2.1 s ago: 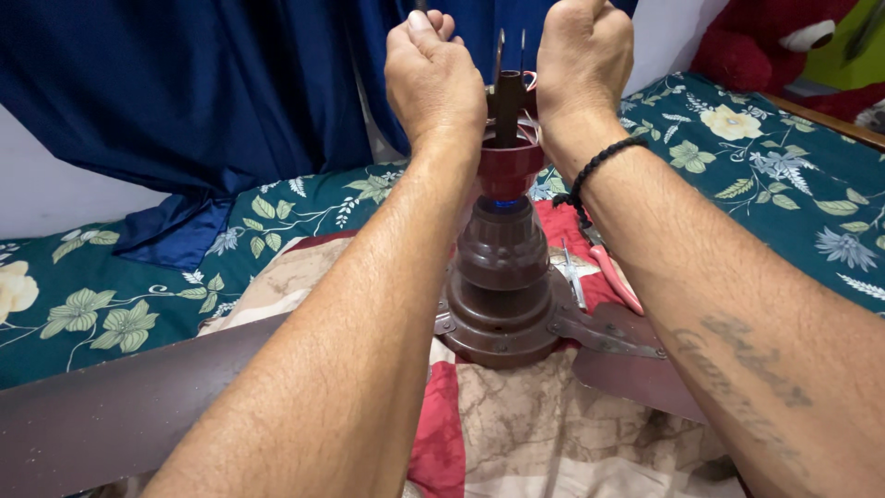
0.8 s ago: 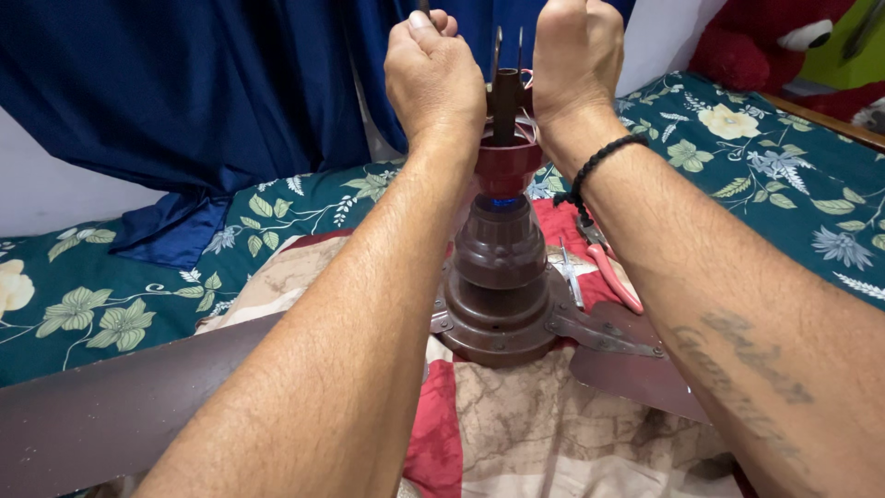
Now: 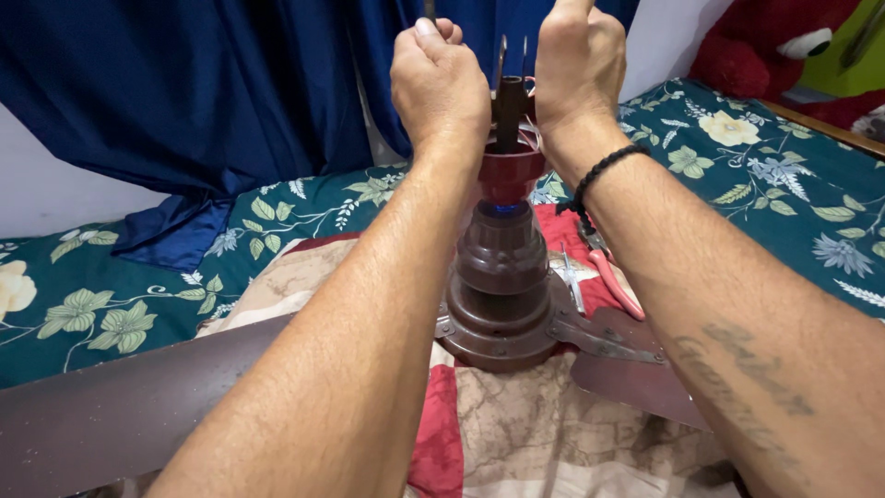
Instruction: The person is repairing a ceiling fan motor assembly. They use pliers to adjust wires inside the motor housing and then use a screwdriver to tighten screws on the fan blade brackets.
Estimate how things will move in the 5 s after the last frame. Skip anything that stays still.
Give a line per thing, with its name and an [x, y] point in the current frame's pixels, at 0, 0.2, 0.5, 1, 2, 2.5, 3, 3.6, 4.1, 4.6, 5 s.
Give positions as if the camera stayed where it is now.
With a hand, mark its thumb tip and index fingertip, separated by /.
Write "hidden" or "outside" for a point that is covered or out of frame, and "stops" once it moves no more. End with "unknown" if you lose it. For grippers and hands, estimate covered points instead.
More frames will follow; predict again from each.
dark metal bolt: [429, 10] [429, 10] [429, 9] [430, 14] [431, 14] [432, 16] [432, 19] [435, 15] [436, 15] [438, 14] [475, 15]
left hand: [423, 23]/[449, 34] [423, 21]/[449, 32] [422, 21]/[447, 30] [423, 20]/[448, 32] [425, 21]/[451, 33] [427, 20]/[453, 35] [427, 21]/[453, 33] [430, 19]/[458, 35] [431, 20]/[459, 33] [432, 21]/[460, 33] [465, 20]/[470, 20]
right hand: outside/[552, 59] outside/[563, 62] outside/[557, 61] outside/[543, 61] outside/[533, 56] outside/[537, 65] outside/[539, 61] outside/[538, 66] outside/[538, 64] outside/[535, 62] outside/[527, 27]

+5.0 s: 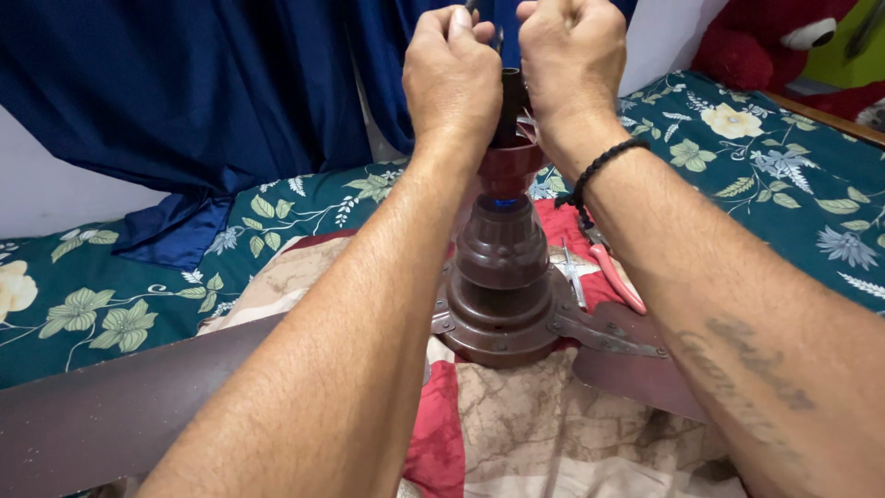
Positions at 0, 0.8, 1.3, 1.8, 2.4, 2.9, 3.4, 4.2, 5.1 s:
dark metal bolt: [472, 6] [496, 18] hidden hidden hidden hidden hidden hidden outside
left hand: [461, 11]/[467, 11] [470, 6]/[462, 1] outside/[458, 27] outside/[440, 3] outside/[443, 15] outside/[444, 7] outside/[446, 8] outside/[443, 6] outside/[418, 27]
right hand: outside/[524, 18] outside/[499, 19] outside/[526, 13] outside outside outside outside outside [549, 29]/[537, 34]

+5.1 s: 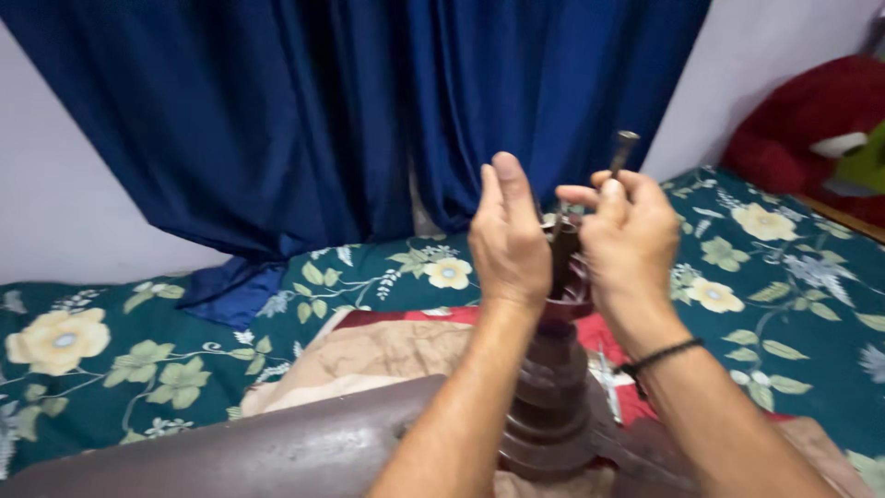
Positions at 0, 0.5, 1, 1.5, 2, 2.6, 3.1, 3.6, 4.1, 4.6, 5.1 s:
dark metal bolt: [622, 154] [614, 147] [632, 144] [762, 147] outside outside [788, 378] stops
left hand: [502, 157]/[489, 162] [499, 157]/[495, 163] [505, 117]/[544, 171] [706, 86]/[657, 89] [822, 174]/[764, 187] [854, 236]/[783, 254] [880, 248]/[802, 264] [829, 235]/[758, 250] [715, 193]/[655, 205] [569, 142]/[530, 163] [485, 125]/[461, 146]
right hand: [608, 179]/[596, 178] [608, 178]/[597, 177] [622, 178]/[611, 172] [729, 184]/[720, 183] [850, 245]/[840, 251] [868, 300]/[861, 311] outside outside [825, 267]/[759, 277] [682, 193]/[627, 206] [617, 174]/[590, 182]

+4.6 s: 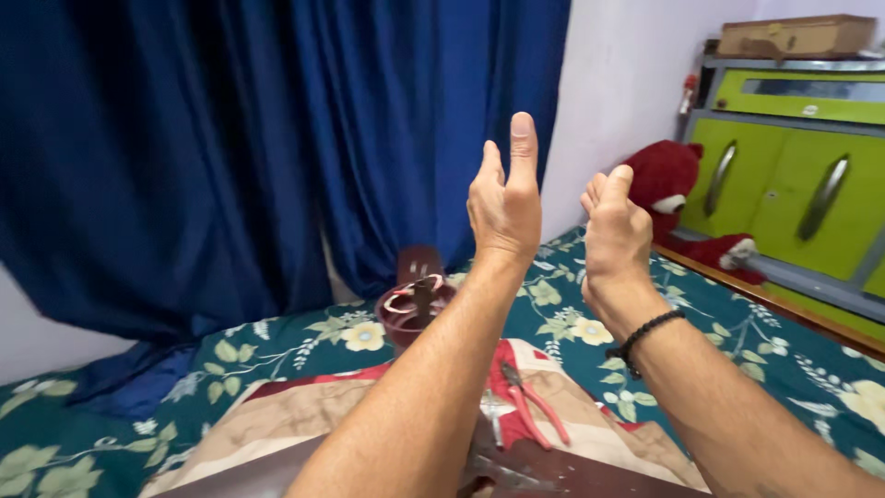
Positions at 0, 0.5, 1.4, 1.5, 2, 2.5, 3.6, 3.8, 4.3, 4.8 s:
small clear-handled screwdriver: [494, 419] [494, 419] [494, 419] [494, 419] [494, 419] [494, 419] [568, 315] [577, 311] [502, 392] [451, 370]
left hand: [522, 119]/[485, 145] [440, 102]/[416, 129] [466, 132]/[452, 148] [470, 132]/[453, 148] [619, 173]/[548, 129] [540, 258]/[540, 260] [581, 308]/[554, 302] [514, 335]/[536, 330] [385, 342]/[415, 333] [448, 386]/[452, 373]
right hand: [628, 168]/[578, 184] [568, 152]/[543, 162] [552, 153]/[514, 160] [557, 154]/[518, 164] [610, 181]/[567, 189] [593, 286]/[565, 295] [552, 348]/[562, 346] [573, 341]/[574, 332] [506, 399]/[497, 380] [455, 369]/[449, 357]

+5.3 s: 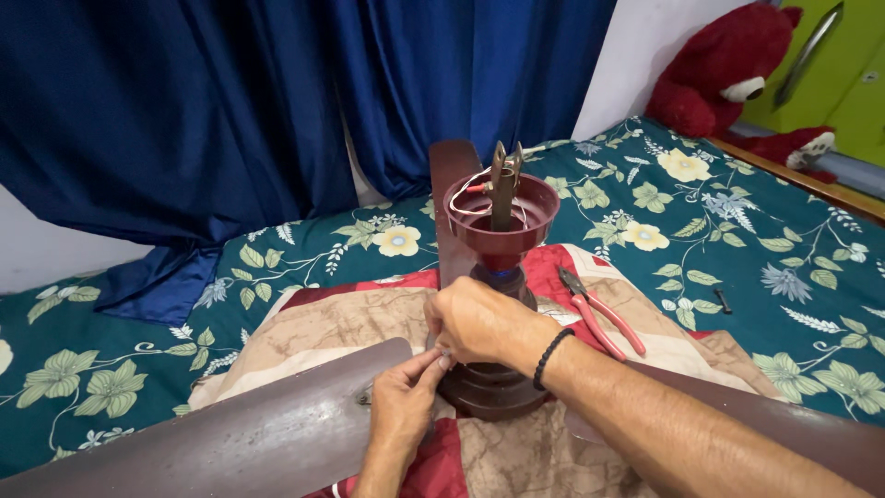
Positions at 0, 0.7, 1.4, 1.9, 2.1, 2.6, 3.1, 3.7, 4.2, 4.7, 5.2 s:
small clear-handled screwdriver: [442, 350] [438, 351] [430, 357] [422, 361] [419, 364] hidden hidden hidden hidden [429, 361] [431, 356]
left hand: [446, 359]/[448, 349] [443, 365]/[447, 353] [428, 367]/[435, 350] [355, 340]/[369, 309] [370, 347]/[380, 312] stops
right hand: [445, 348]/[441, 330] [443, 358]/[440, 340] [415, 287]/[427, 334] [430, 286]/[438, 332] [433, 281]/[429, 323] [422, 282]/[404, 301] [405, 308]/[415, 310] [439, 357]/[443, 343] [447, 357]/[440, 349] [442, 352]/[439, 347] [443, 354]/[453, 344]

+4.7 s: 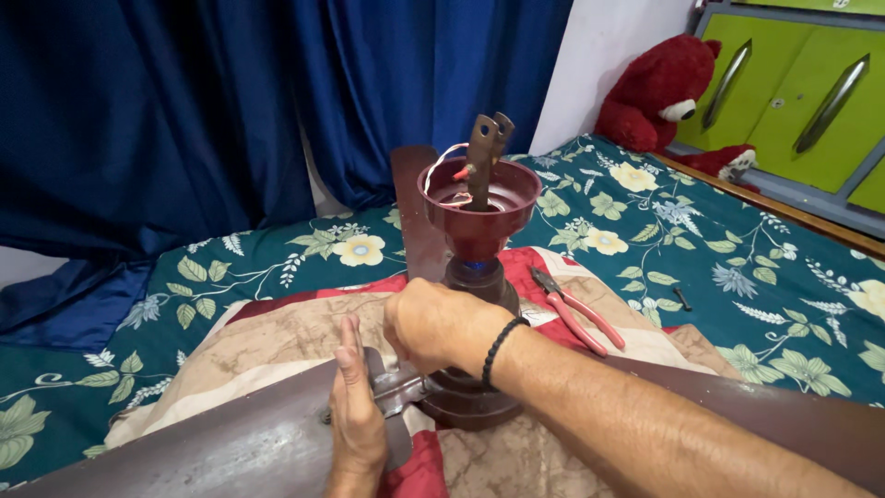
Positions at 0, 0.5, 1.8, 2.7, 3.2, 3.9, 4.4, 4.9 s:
small clear-handled screwdriver: [402, 360] [406, 353] [403, 352] [416, 336] [422, 335] stops
right hand: [414, 355]/[411, 350] [416, 355]/[427, 344] [406, 357]/[413, 335] [419, 359]/[415, 332] stops

